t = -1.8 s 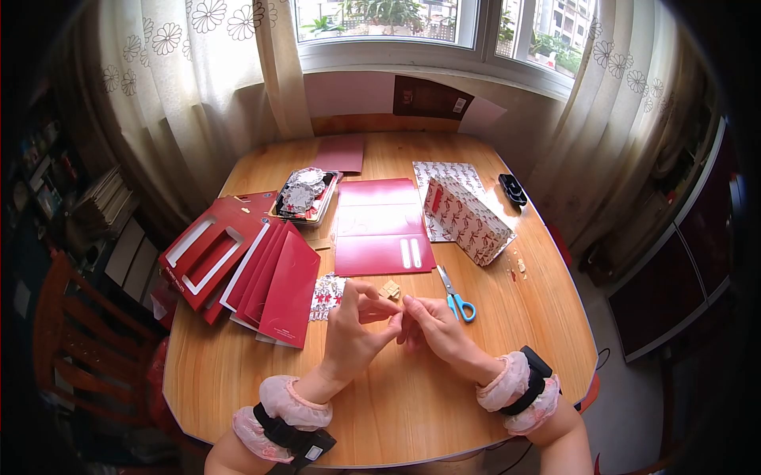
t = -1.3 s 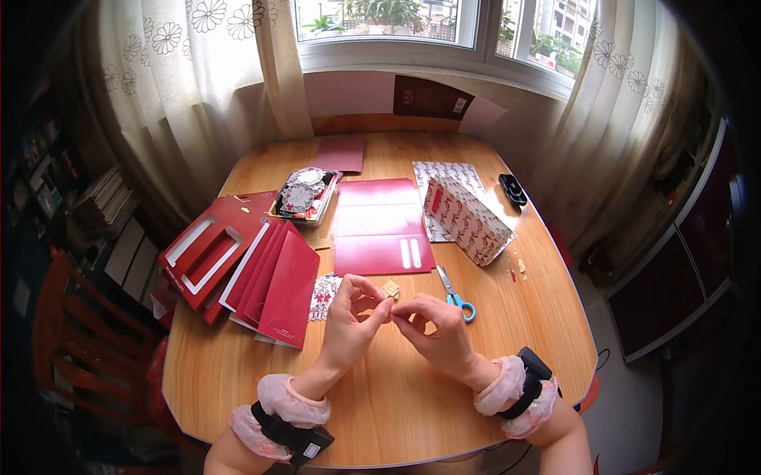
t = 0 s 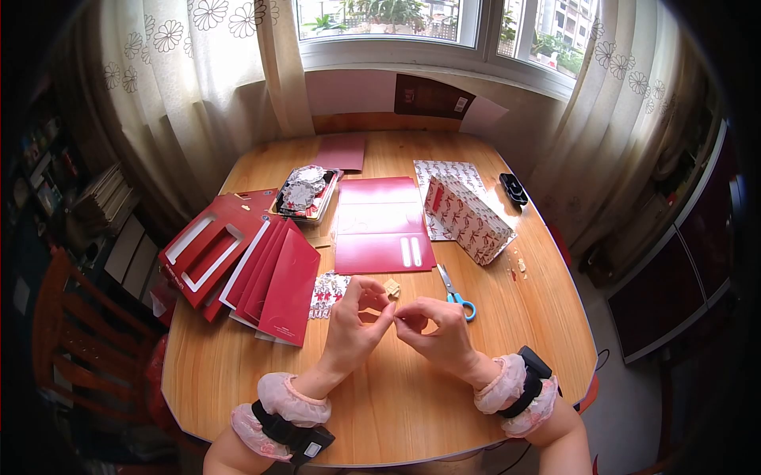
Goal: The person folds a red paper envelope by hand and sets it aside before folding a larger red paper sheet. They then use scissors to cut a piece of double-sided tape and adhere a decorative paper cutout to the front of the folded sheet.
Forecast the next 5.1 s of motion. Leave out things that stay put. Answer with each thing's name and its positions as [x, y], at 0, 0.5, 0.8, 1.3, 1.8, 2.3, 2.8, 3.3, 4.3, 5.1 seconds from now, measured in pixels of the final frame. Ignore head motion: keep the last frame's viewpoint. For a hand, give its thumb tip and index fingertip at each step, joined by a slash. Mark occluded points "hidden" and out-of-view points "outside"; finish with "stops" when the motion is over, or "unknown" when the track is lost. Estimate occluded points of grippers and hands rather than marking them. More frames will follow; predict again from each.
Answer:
red paper envelope sheet: [382, 226] [382, 226] [382, 226] [382, 226] [382, 226] [382, 226] [384, 224] [384, 218] [385, 236] [374, 253]
left hand: [392, 305]/[380, 291] [391, 304]/[378, 290] [394, 306]/[382, 292] [375, 293]/[365, 280] [338, 286]/[331, 258] [334, 281]/[324, 256] [346, 271]/[346, 255] [333, 261]/[341, 244] [326, 259]/[351, 254] [318, 260]/[334, 261]
right hand: [397, 320]/[399, 314] [398, 318]/[400, 313] [397, 320]/[400, 314] [415, 302]/[419, 295] [431, 287]/[446, 253] [423, 290]/[438, 255] [425, 289]/[436, 258] [438, 272]/[446, 247] [449, 265]/[451, 242] [434, 273]/[434, 261]

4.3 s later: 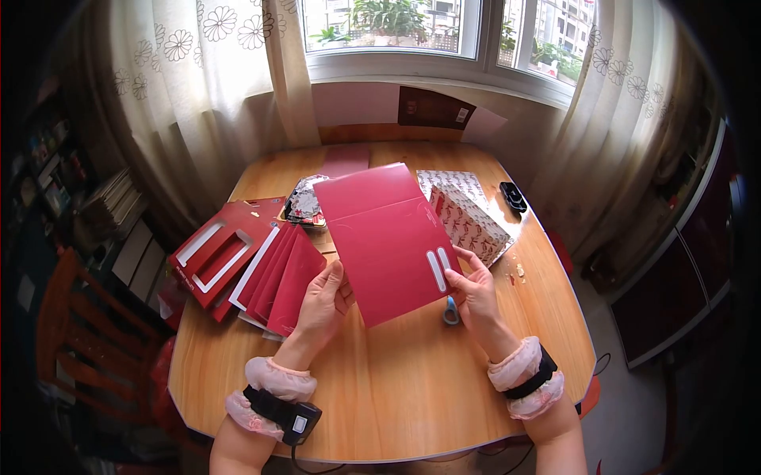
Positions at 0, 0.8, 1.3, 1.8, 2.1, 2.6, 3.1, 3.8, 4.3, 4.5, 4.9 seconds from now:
red paper envelope sheet: [388, 241] [377, 257] [392, 233] [396, 246] [389, 247] [392, 261] [396, 243] [397, 256] [400, 251] [402, 252] [392, 260]
red paper envelope sheet: hidden hidden [336, 209] [345, 235] [381, 212] stops
left hand: [332, 262]/[355, 258] [324, 263]/[340, 265] [342, 268]/[344, 255] [352, 278]/[347, 260] [340, 272]/[342, 264] [372, 290]/[354, 248] [388, 305]/[372, 254] [372, 294]/[367, 267] [368, 295]/[363, 266] [365, 290]/[367, 269] [366, 293]/[380, 279]
right hand: [448, 268]/[450, 248] [434, 276]/[434, 265] [448, 267]/[447, 260] [452, 265]/[450, 252] [448, 265]/[447, 244] [440, 279]/[454, 237] [429, 298]/[442, 240] [431, 290]/[436, 273] [435, 289]/[439, 277] [438, 290]/[439, 277] [430, 290]/[435, 268]

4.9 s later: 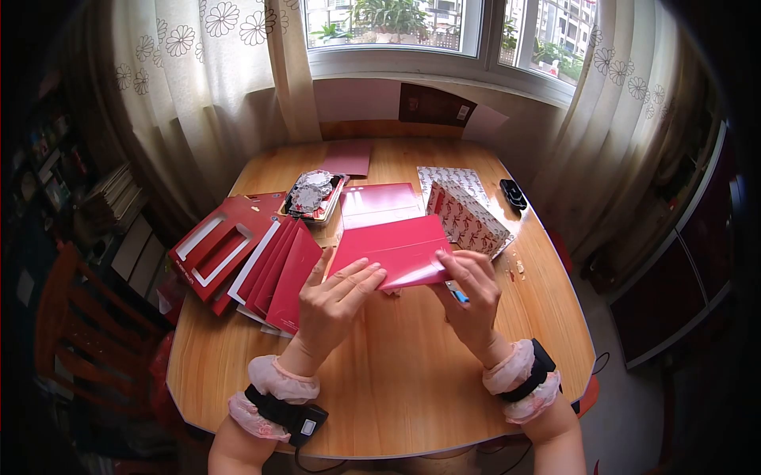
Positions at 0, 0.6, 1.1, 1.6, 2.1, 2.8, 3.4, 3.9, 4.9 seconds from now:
red paper envelope sheet: [394, 253] [401, 255] [383, 247] [395, 245] [403, 249] [405, 264] [401, 274] [403, 276] [408, 275]
left hand: [367, 287]/[381, 272] [382, 297]/[395, 284] [362, 283]/[372, 269] [358, 277]/[367, 261] [343, 273]/[350, 262] [352, 276]/[356, 264] [366, 277]/[371, 272] [369, 284]/[374, 271] [362, 283]/[373, 270]
right hand: [431, 284]/[436, 262] [418, 297]/[411, 282] [449, 272]/[445, 265] [459, 264]/[456, 258] [464, 261]/[462, 255] [466, 258]/[470, 251] [442, 270]/[439, 255] [440, 275]/[431, 272] [453, 270]/[443, 260]

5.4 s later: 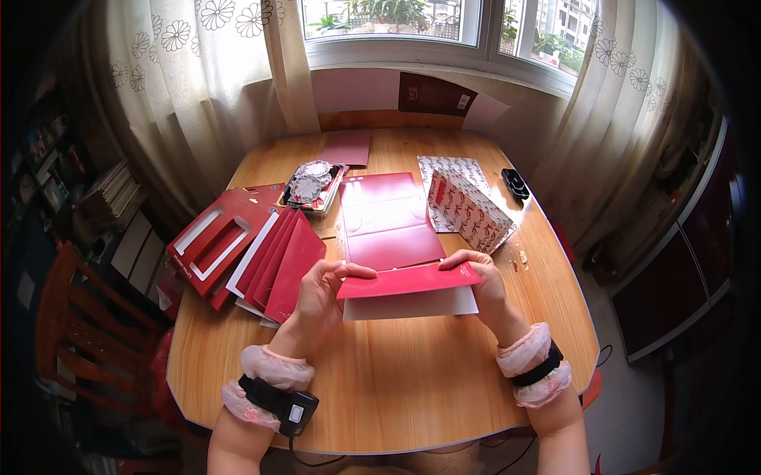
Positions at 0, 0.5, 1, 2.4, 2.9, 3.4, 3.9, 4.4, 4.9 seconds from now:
red paper envelope sheet: [409, 289] [407, 302] [417, 352] [387, 308] [390, 312] [388, 311] [387, 311] [395, 352] [402, 364]
left hand: [338, 257]/[373, 269] [378, 292]/[378, 269] [398, 337]/[401, 321] [354, 263]/[359, 274] [347, 258]/[361, 274] [347, 256]/[359, 273] [346, 255]/[358, 271] [379, 281]/[383, 296] [396, 297]/[396, 309]
right hand: [454, 267]/[442, 266] [478, 264]/[451, 268] [406, 317]/[407, 325] [436, 291]/[441, 303] [438, 298]/[448, 309] [436, 298]/[447, 309] [433, 299]/[447, 311] [428, 323]/[437, 337] [403, 330]/[414, 339]

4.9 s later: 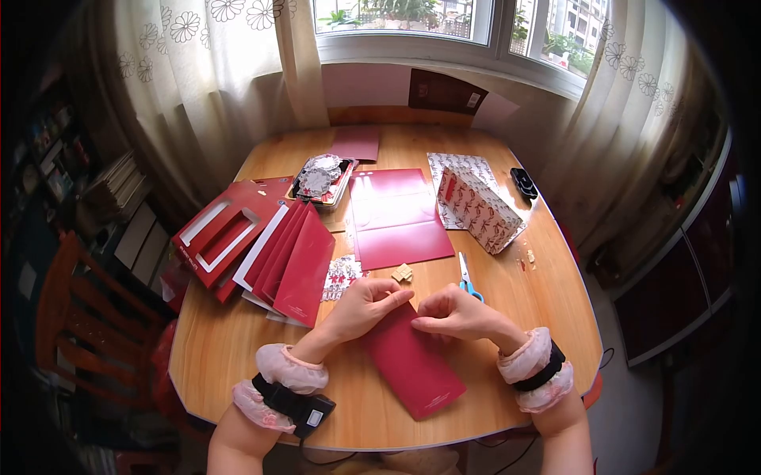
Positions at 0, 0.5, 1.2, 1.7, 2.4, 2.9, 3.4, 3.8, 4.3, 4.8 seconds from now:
red paper envelope sheet: [411, 360] [418, 311] [418, 314] [409, 327] [424, 259] [234, 174] [257, 228] [262, 249] stops
left hand: [407, 293]/[406, 305] [392, 273]/[393, 279] [406, 295]/[411, 297] [404, 288]/[409, 277] [406, 288]/[409, 277] [217, 203]/[206, 176] [242, 248]/[239, 226] [238, 228]/[234, 217] [377, 246]/[363, 231] [357, 244]/[351, 234]
right hand: [413, 326]/[423, 336] [437, 277]/[435, 289] [443, 266]/[435, 280] [429, 283]/[417, 289] [480, 241]/[463, 249] [454, 255]/[439, 266] [443, 261]/[432, 275] [440, 264]/[431, 277] [459, 257]/[470, 238] [447, 269]/[459, 242]

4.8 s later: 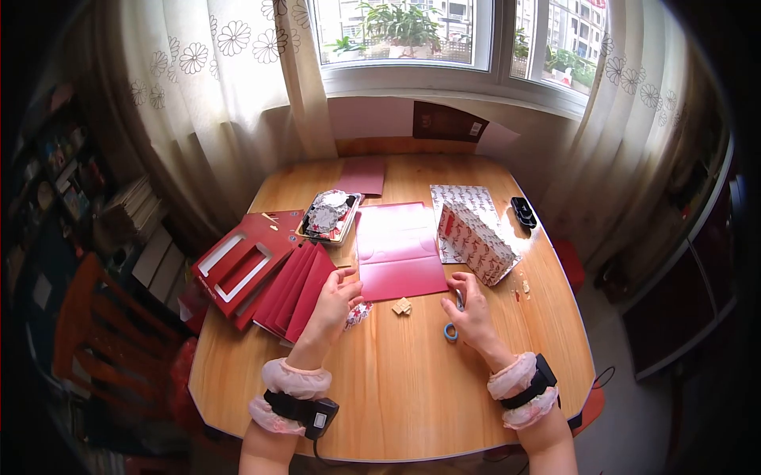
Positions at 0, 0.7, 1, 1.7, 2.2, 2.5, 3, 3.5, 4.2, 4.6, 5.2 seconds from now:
red paper envelope sheet: [398, 249] [397, 246] [397, 247] [406, 273] [414, 262] [423, 269] [459, 231] [457, 241] [409, 277] [416, 304] [402, 332]
red paper envelope sheet: hidden hidden hidden hidden hidden [360, 252] [382, 254] [381, 246] [381, 238] [382, 230] [382, 230]
left hand: [360, 281]/[356, 270] [360, 277]/[358, 271] [363, 281]/[359, 274] [362, 275]/[364, 271] [376, 287]/[372, 272] [369, 279]/[368, 270] [365, 277]/[372, 278] [354, 270]/[344, 256] [338, 258]/[338, 238] [389, 302]/[385, 266] [376, 333]/[370, 290]
right hand: [443, 302]/[455, 277] [448, 294]/[453, 275] [454, 286]/[455, 275] [466, 289]/[467, 265] [468, 277]/[467, 268] [463, 281]/[466, 274] [493, 264]/[496, 262] [492, 265]/[495, 263] [463, 283]/[459, 271] [458, 294]/[458, 263] [428, 327]/[429, 282]

